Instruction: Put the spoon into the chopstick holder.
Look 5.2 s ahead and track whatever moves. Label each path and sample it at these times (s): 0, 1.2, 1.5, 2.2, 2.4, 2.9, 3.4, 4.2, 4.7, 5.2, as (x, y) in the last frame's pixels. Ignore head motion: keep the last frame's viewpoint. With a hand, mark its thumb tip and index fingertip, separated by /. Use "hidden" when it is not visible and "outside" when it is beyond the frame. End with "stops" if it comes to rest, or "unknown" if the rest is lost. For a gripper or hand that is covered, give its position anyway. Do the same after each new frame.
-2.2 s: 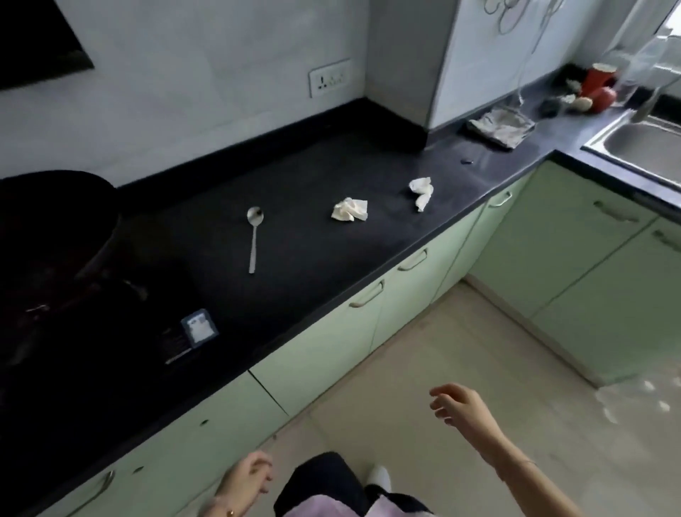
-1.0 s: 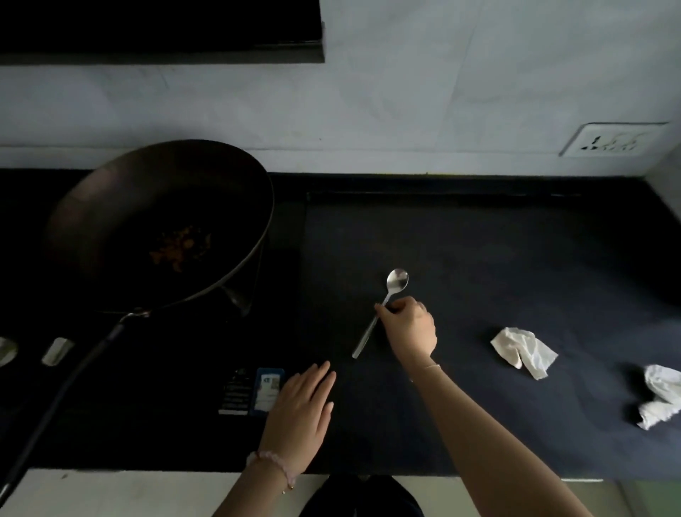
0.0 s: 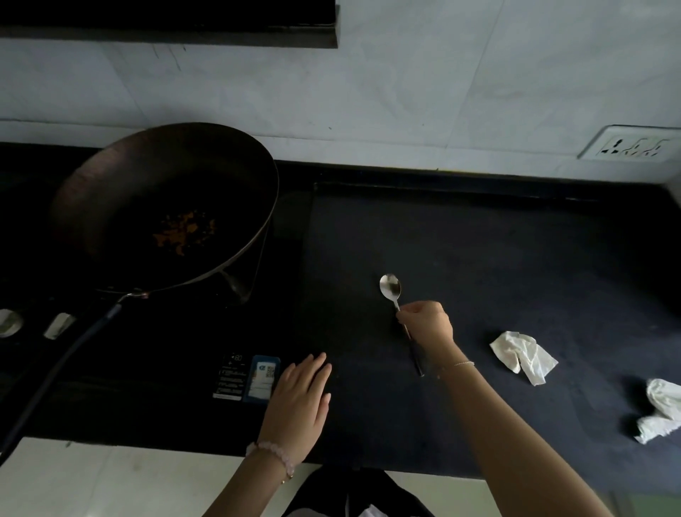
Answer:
metal spoon: (403, 320) outside outside outside outside outside outside outside outside outside
left hand: (329, 394)/(331, 380) outside outside outside outside outside outside outside outside outside
right hand: (401, 318)/(395, 320) outside outside outside outside outside outside outside outside outside

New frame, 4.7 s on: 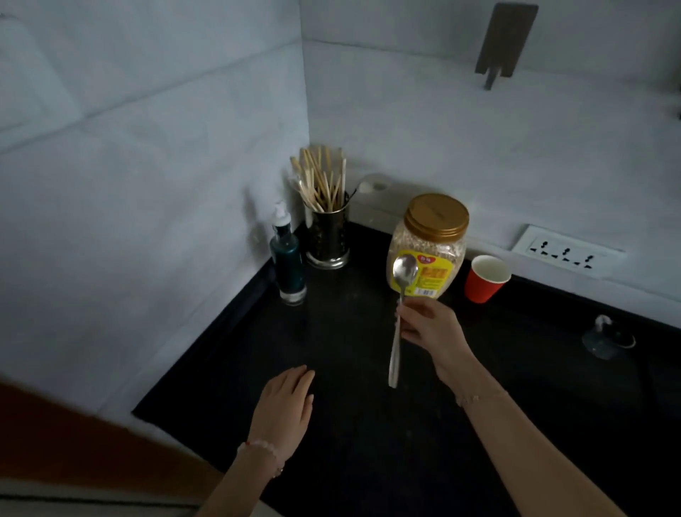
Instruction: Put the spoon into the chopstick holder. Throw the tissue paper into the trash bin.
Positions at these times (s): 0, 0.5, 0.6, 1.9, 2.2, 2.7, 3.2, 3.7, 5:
metal spoon: (399, 318) (353, 186) (351, 176) (334, 202) (334, 202) (334, 202) hidden hidden hidden
left hand: (314, 391)/(315, 364) (294, 362)/(296, 340) (293, 360)/(295, 339) (292, 353)/(294, 330) (292, 358)/(293, 334) (335, 400)/(345, 387) outside outside unknown
right hand: (401, 310)/(397, 304) (352, 186)/(355, 180) (352, 174)/(355, 168) (343, 223)/(346, 212) (372, 289)/(365, 288) (447, 472)/(436, 464) outside outside unknown

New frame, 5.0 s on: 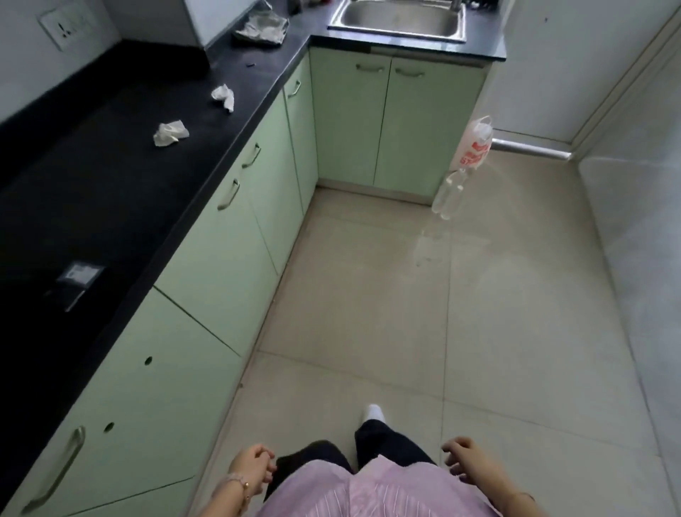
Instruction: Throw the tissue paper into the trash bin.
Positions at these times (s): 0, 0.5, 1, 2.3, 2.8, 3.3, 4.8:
crumpled white tissue: (170, 132) (170, 132) (170, 132) (177, 142) (192, 174) (300, 206) (632, 431)
twisted white tissue: (223, 97) (223, 97) (223, 97) (221, 95) (204, 114) (243, 159) (546, 507)
left hand: (262, 456)/(274, 461) (279, 350)/(284, 349) (262, 139)/(270, 135) (182, 127)/(160, 127) (197, 151)/(174, 148) (292, 169)/(288, 187) (668, 417)/outside
right hand: (448, 453)/(444, 460) (404, 260)/(398, 262) (351, 170)/(348, 174) (219, 89)/(213, 84) (204, 104)/(192, 100) (245, 144)/(230, 147) (579, 493)/outside

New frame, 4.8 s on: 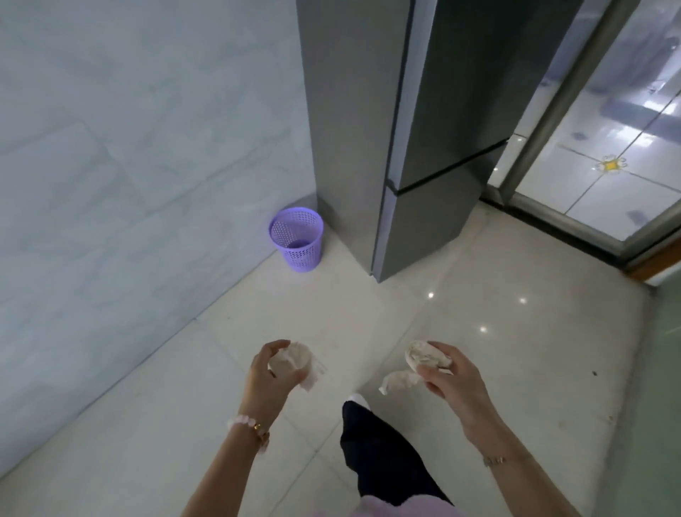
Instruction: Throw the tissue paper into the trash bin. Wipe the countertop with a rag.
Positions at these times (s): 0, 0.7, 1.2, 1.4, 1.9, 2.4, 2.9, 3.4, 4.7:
crumpled white tissue: (297, 364) (256, 209) (263, 207) (274, 228) (294, 256) (294, 256) (294, 256) hidden hidden
twisted white tissue: (417, 365) (332, 195) (311, 194) (309, 215) (307, 241) (307, 241) (307, 241) hidden hidden
left hand: (309, 370)/(294, 343) (255, 178)/(249, 177) (265, 179)/(256, 174) (274, 205)/(268, 199) (287, 233)/(280, 231) (260, 183)/(266, 187) (249, 201)/(251, 203) (260, 240)/(257, 243) outside
right hand: (418, 367)/(421, 346) (323, 180)/(326, 171) (303, 181)/(306, 177) (301, 201)/(305, 199) (308, 232)/(311, 228) (320, 191)/(315, 189) (326, 237)/(319, 239) (253, 339)/(251, 335) outside

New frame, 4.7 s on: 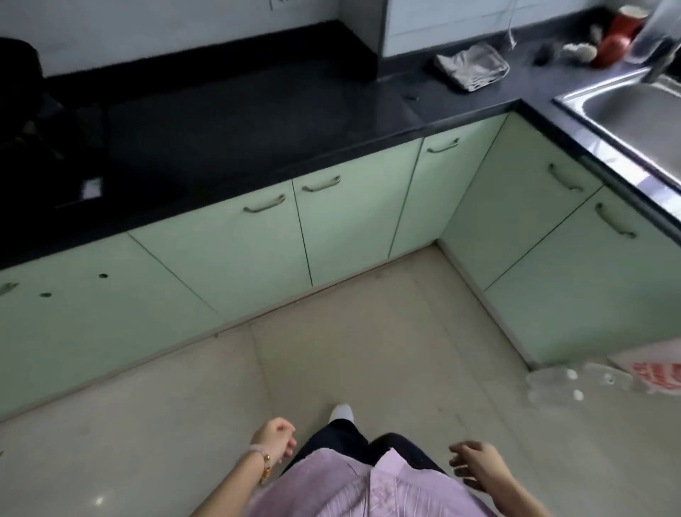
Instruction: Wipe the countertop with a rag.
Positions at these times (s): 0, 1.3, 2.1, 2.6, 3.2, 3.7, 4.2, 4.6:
folded gray rag: (473, 67) (473, 67) (477, 61) (448, 77) (440, 85) (439, 80) (431, 83) (442, 87)
left hand: (286, 428)/(294, 434) (376, 92)/(373, 82) (373, 98)/(370, 102) (368, 99)/(364, 105) (356, 110)/(355, 105) (354, 113)/(352, 104) stops
right hand: (455, 454)/(449, 460) (455, 74)/(452, 71) (466, 65)/(468, 61) (435, 76)/(431, 80) (426, 80)/(429, 87) (421, 71)/(424, 82) (415, 80)/(412, 83) (423, 91)/(422, 87)

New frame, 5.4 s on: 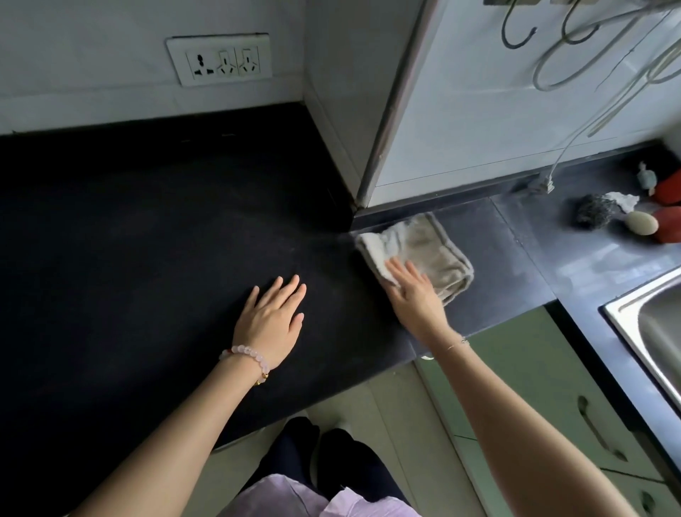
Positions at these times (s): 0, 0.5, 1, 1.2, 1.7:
folded gray rag: (416, 262) (428, 253) (441, 258) (405, 272) (457, 256)
right hand: (388, 283)/(387, 260) (396, 270)/(396, 249) (407, 270)/(409, 252) (378, 302)/(378, 274) (423, 268)/(425, 250)

